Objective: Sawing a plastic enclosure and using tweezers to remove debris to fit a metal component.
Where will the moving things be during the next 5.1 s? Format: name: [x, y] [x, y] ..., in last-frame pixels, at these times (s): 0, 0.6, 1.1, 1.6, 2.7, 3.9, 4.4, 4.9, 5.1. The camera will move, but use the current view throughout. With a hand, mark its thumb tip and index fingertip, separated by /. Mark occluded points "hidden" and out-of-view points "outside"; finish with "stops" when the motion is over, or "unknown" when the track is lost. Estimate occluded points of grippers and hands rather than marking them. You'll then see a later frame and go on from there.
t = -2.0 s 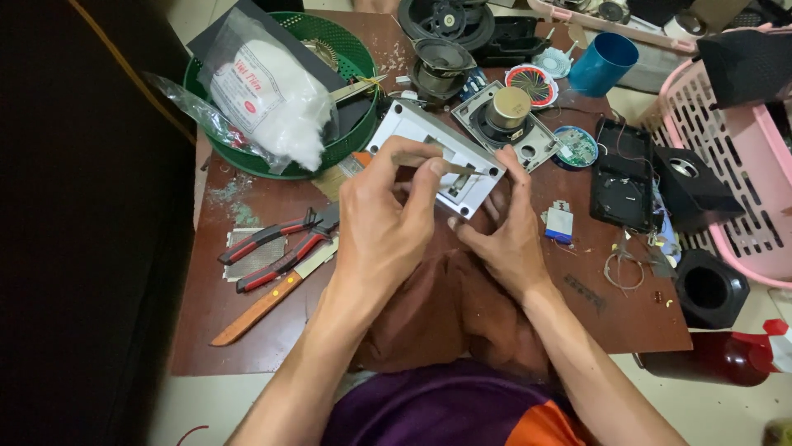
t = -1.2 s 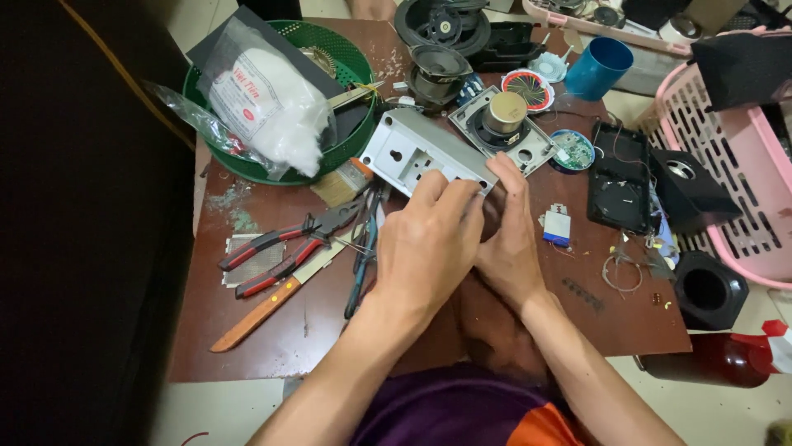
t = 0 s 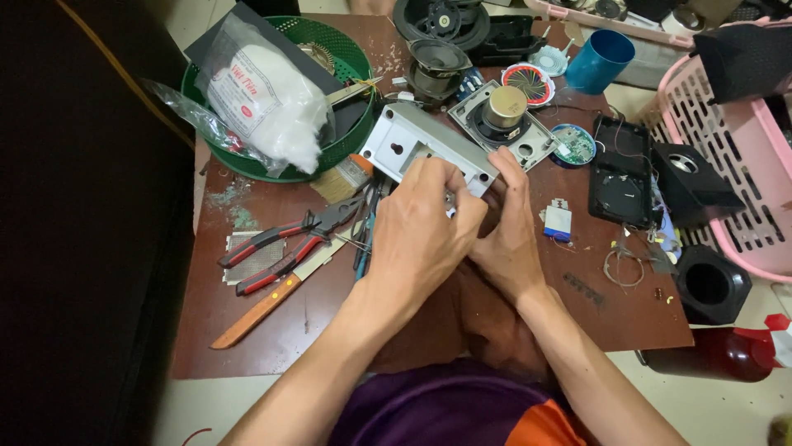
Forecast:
metal tweezers: hidden hidden hidden hidden [450, 187] [441, 176] [430, 170] stops
left hand: [462, 192]/[454, 193] [451, 251]/[437, 263] [421, 208]/[426, 227] [414, 236]/[407, 242] [466, 193]/[460, 182] [458, 171]/[448, 174] [447, 168]/[438, 164] [491, 180]/[477, 190] [481, 186]/[473, 188]

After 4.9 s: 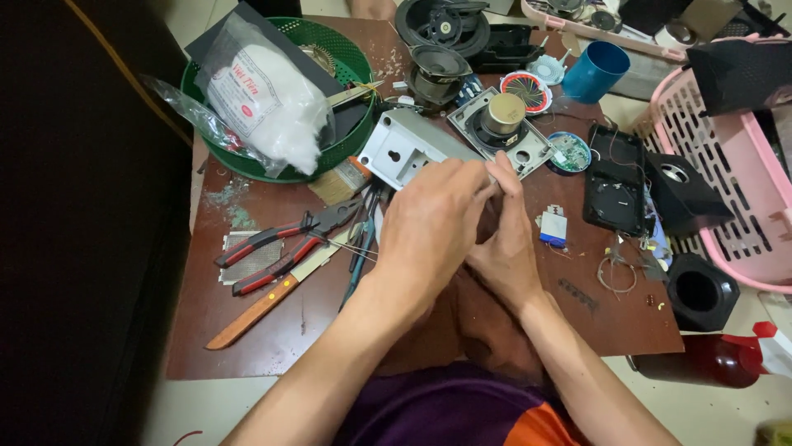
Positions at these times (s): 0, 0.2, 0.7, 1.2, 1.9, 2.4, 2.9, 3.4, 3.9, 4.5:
gray plastic enclosure: [423, 156] [421, 151] [429, 166] [429, 163] [429, 164] [430, 163] [445, 157] stops
metal tweezers: [432, 174] [432, 175] [432, 178] [423, 177] [421, 180] [406, 184] [410, 204] [420, 220] [408, 207] [390, 199]
left hand: [490, 183]/[476, 192] [480, 189]/[472, 191] [442, 177]/[440, 179] [432, 177]/[426, 173] [424, 175]/[422, 176] [414, 177]/[410, 180] [417, 201]/[413, 204] [431, 218]/[425, 222] [408, 201]/[404, 206] [413, 196]/[404, 197]
right hand: [438, 226]/[492, 159] [440, 228]/[489, 162] [442, 228]/[490, 161] [446, 226]/[489, 157] [448, 228]/[491, 155] [444, 227]/[495, 152] [459, 225]/[528, 150] [468, 233]/[469, 234] [508, 211]/[498, 216] [451, 202]/[524, 150]

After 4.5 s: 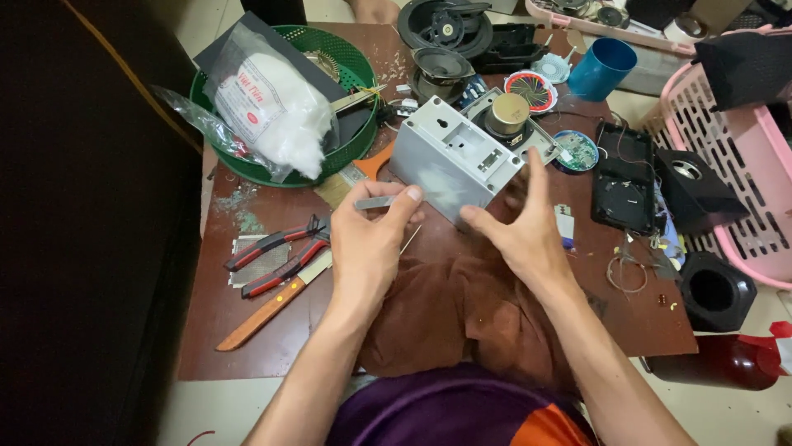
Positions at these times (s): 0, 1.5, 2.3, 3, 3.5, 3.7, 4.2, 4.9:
gray plastic enclosure: [454, 164] [423, 149] [427, 165] [426, 157] [424, 164] [418, 165] [421, 163] [425, 163]
metal tweezers: [394, 201] hidden [430, 191] [432, 194] [434, 196] [425, 203] [400, 214] [429, 210]
left hand: [417, 196]/[408, 198] [484, 189]/[468, 192] [433, 187]/[426, 193] [471, 203]/[460, 208] [444, 194]/[439, 200] [431, 202]/[423, 207] [406, 215]/[403, 222] [423, 212]/[417, 211]
right hand: [455, 202]/[529, 148] [444, 218]/[487, 164] [433, 228]/[486, 165] [444, 219]/[487, 163] [436, 231]/[480, 168] [433, 228]/[470, 172] [440, 223]/[475, 164] [427, 227]/[479, 163]

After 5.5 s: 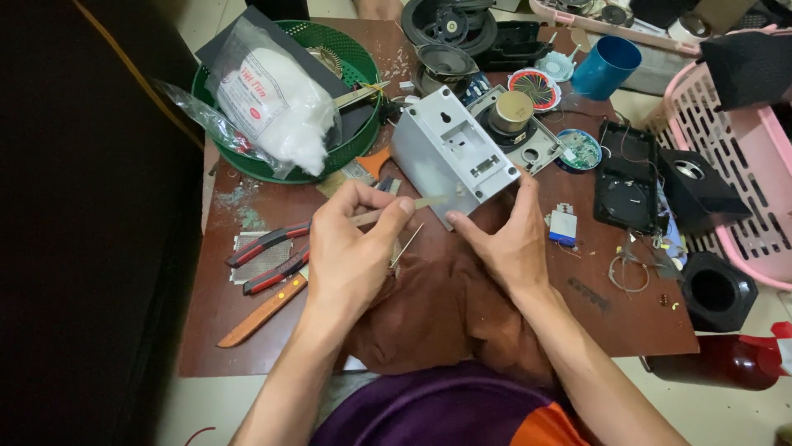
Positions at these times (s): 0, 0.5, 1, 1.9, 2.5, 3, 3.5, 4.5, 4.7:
gray plastic enclosure: [452, 155] [451, 176] [452, 175] [452, 174] [452, 174] [452, 174] [452, 174] [476, 169] [475, 170]
metal tweezers: [398, 209] [408, 196] [419, 182] [429, 233] [423, 233] [425, 212] [404, 228] [324, 166] [333, 184]
left hand: [404, 207]/[398, 209] [416, 183]/[410, 183] [424, 187]/[419, 188] [433, 236]/[423, 236] [431, 234]/[419, 235] [424, 221]/[422, 217] [428, 231]/[432, 231] [340, 159]/[336, 171] [343, 177]/[329, 198]
right hand: [444, 217]/[510, 166] [450, 237]/[507, 173] [453, 234]/[510, 172] [480, 234]/[487, 230] [483, 230]/[481, 216] [466, 237]/[472, 232] [446, 244]/[461, 233] [526, 186]/[522, 204] [523, 191]/[531, 186]

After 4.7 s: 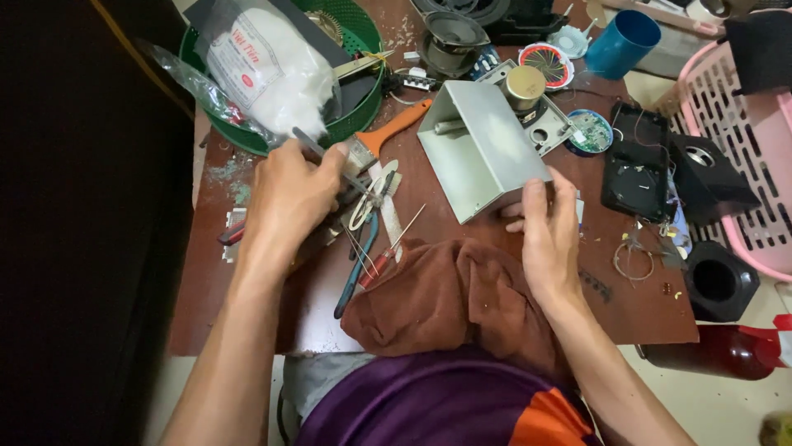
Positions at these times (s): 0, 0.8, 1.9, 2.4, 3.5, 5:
metal tweezers: [330, 161] [350, 171] stops
small blue and white blade box: [579, 212] [579, 212] [571, 212] [539, 226] hidden hidden
double-edge razor blade: hidden hidden [571, 193] [566, 195] [524, 210] [576, 218]
small razor blade piece: hidden hidden hidden hidden [506, 223] [441, 165]
left hand: [342, 154]/[326, 176] [411, 244]/[399, 228] [404, 227]/[400, 222] [403, 230]/[399, 226] [499, 229]/[498, 222] [437, 173]/[440, 174]
right hand: [533, 174]/[539, 169] [428, 241]/[432, 232] [558, 220]/[592, 199] [575, 197]/[593, 200] [517, 213]/[527, 189] [476, 221]/[550, 149]

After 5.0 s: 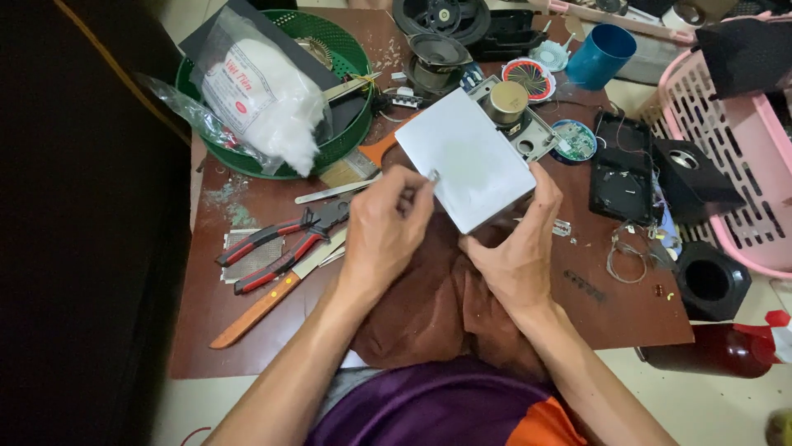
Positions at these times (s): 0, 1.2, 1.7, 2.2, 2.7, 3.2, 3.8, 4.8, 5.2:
small razor blade piece: [432, 178] [437, 185] [454, 197] [436, 175] [451, 195] [462, 201] [467, 202] [428, 150] [427, 147]
left hand: [428, 186]/[431, 187] [436, 195]/[431, 197] [452, 207]/[452, 209] [432, 187]/[431, 189] [450, 207]/[446, 207] [461, 214]/[459, 215] [464, 216]/[461, 216] [424, 160]/[425, 164] [423, 160]/[422, 162]

